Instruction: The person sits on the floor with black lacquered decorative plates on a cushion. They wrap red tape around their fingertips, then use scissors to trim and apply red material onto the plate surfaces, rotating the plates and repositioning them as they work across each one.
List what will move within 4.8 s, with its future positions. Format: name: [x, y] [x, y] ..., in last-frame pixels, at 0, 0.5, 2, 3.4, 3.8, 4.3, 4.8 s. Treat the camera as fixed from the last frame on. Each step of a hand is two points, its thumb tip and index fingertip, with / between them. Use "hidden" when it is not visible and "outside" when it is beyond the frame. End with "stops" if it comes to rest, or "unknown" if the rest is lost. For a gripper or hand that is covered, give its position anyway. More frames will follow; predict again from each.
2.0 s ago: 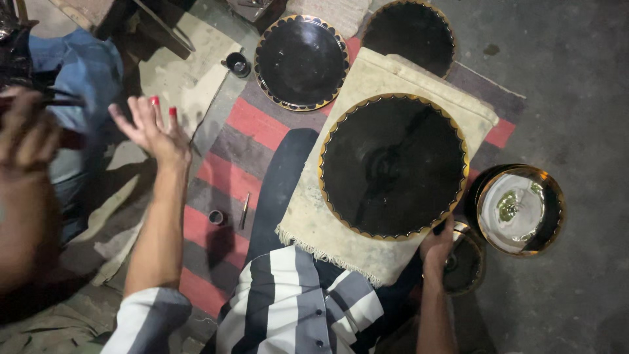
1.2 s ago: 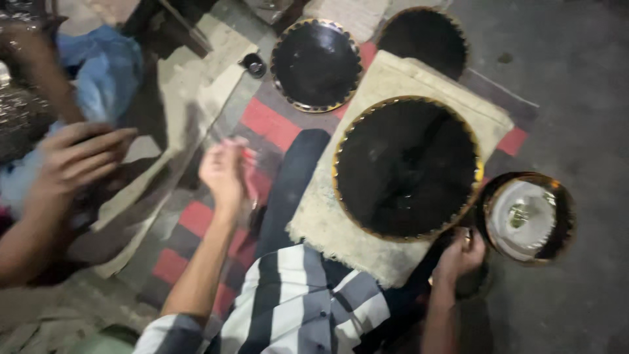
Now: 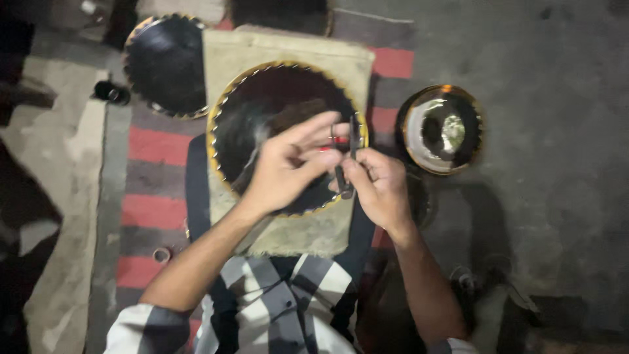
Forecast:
metal divider compass: [346, 165] [303, 184] [284, 273] [284, 220] [274, 181] [301, 132] [284, 117]
left hand: [333, 159]/[338, 123] [203, 161]/[171, 131] [281, 276]/[271, 274] [287, 243]/[283, 180] [307, 179]/[281, 191] [264, 124]/[224, 84] [272, 119]/[217, 78]
right hand: [348, 161]/[342, 169] [309, 202]/[319, 180] [278, 282]/[283, 279] [286, 240]/[292, 207] [286, 197]/[291, 187] [305, 150]/[313, 129] [291, 137]/[295, 114]

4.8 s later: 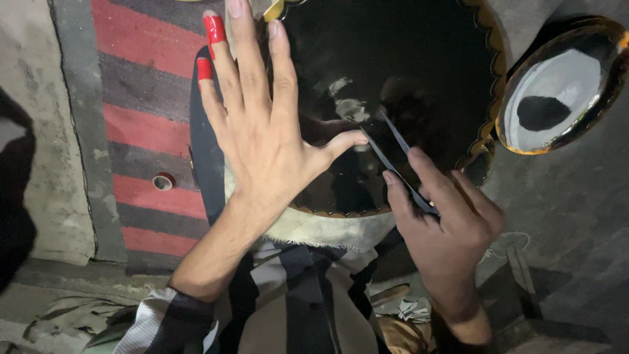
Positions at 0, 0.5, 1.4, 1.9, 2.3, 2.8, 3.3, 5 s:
metal divider compass: [405, 169] [401, 161] [354, 212] [371, 220] [379, 211] [379, 211] [375, 215] [327, 204]
medium black plate with gold scalloped rim: [374, 98] [374, 98] [374, 98] [374, 98] [374, 98] [374, 98] [374, 98] [336, 131]
left hand: [365, 135]/[272, 30] [369, 128]/[271, 26] [285, 191]/[216, 119] [338, 186]/[268, 113] [344, 179]/[273, 104] [344, 180]/[271, 106] [340, 194]/[281, 120] [222, 182]/[195, 173]
right hand: [392, 176]/[416, 145] [388, 170]/[411, 141] [350, 221]/[355, 197] [365, 226]/[375, 208] [376, 219]/[387, 201] [372, 219]/[384, 198] [369, 219]/[381, 201] [342, 210]/[330, 194]

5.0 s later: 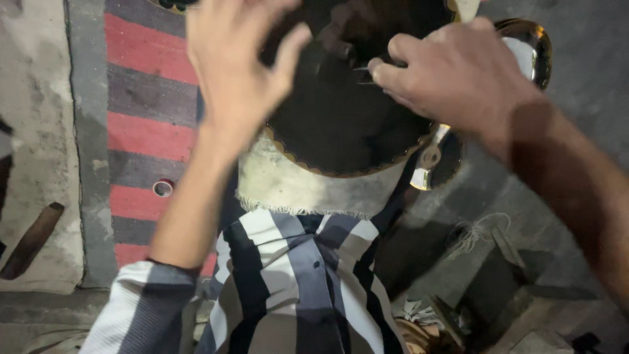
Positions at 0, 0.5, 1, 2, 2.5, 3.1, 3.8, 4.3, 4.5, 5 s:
metal divider compass: [375, 77] [360, 84] [343, 92] [331, 127] [325, 116] [360, 85] [406, 80] [417, 74] [419, 71] [400, 82]
medium black plate with gold scalloped rim: [356, 67] [350, 69] [346, 70] [348, 87] [343, 87] [352, 79] [356, 84] stops
right hand: [390, 78]/[378, 67] [360, 82]/[368, 77] [348, 106]/[351, 86] [331, 125]/[321, 119] [330, 146]/[314, 112] [422, 97]/[357, 84] [401, 97]/[407, 60] [414, 92]/[419, 58] [416, 87]/[422, 54] [399, 93]/[400, 58]

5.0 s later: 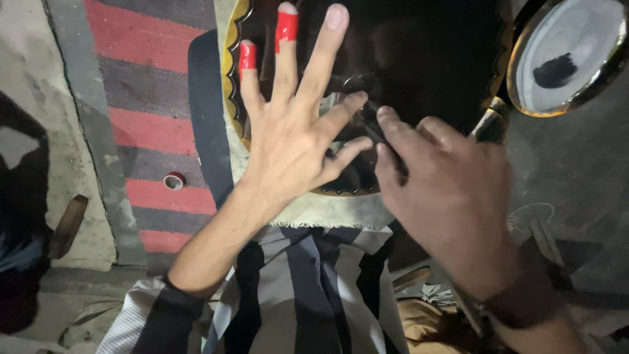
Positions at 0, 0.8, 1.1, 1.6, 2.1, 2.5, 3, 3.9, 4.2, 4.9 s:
metal divider compass: [383, 138] hidden hidden hidden hidden [506, 203] [513, 205] [516, 136] [511, 119] [448, 139]
medium black plate with gold scalloped rim: [362, 85] [362, 85] [362, 85] [362, 85] [362, 85] [356, 85] [102, 106] [134, 96] stops
small black plate with gold rim: [463, 152] [463, 152] [463, 152] [463, 152] [463, 152] [463, 152] [481, 156] [395, 90] [394, 92] [417, 81]
left hand: [361, 148]/[355, 98] [348, 166]/[331, 120] [358, 162]/[333, 108] [334, 152]/[327, 89] [377, 225]/[380, 203] [262, 85]/[257, 81] [48, 193]/[67, 177] [148, 128]/[124, 114] [357, 127]/[333, 78] [397, 116]/[362, 18]
right hand: [383, 150]/[385, 109] [387, 155]/[364, 112] [416, 145]/[390, 106] [341, 111]/[358, 102] unknown

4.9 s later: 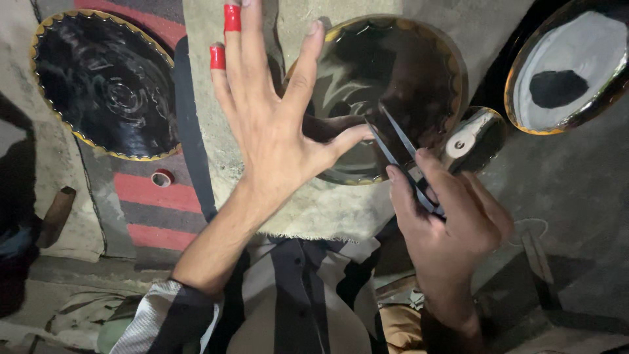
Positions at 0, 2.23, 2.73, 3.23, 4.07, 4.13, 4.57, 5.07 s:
metal divider compass: [408, 165] [308, 169] [298, 157] [288, 146] [324, 130] [326, 134] [517, 203] [439, 173]
small black plate with gold rim: [377, 101] hidden [330, 137] [329, 130] [348, 114] [350, 115] [93, 110] [132, 124]
right hand: [394, 171]/[423, 149] [310, 192]/[337, 190] [334, 170]/[336, 154] [318, 193]/[323, 174] [385, 175]/[386, 161] [386, 180]/[382, 168] [496, 201]/[558, 179] [423, 177]/[444, 162]

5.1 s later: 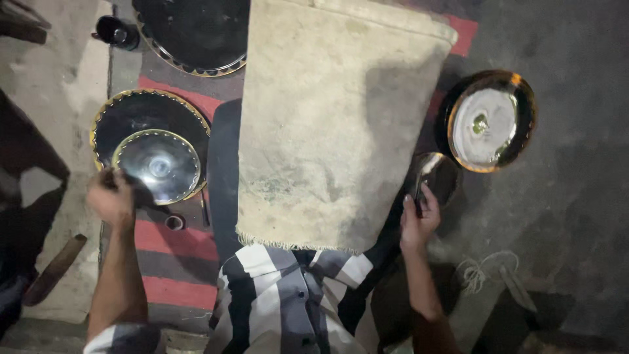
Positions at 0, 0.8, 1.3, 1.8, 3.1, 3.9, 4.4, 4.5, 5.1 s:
metal divider compass: [420, 192] [416, 174] [416, 174] [426, 186] [497, 163] [448, 175] [418, 176] [409, 171] [392, 161]
large black plate with gold scalloped rim: hidden outside outside [321, 82] [363, 125] stops
left hand: [115, 160]/[106, 158] outside unknown
right hand: [408, 196]/[422, 183] [397, 171]/[411, 162] [406, 164]/[409, 162] [426, 168]/[424, 176] [475, 164]/[479, 156] [437, 182]/[458, 174] [411, 185]/[426, 166] [403, 181]/[417, 159] [389, 170]/[401, 148]

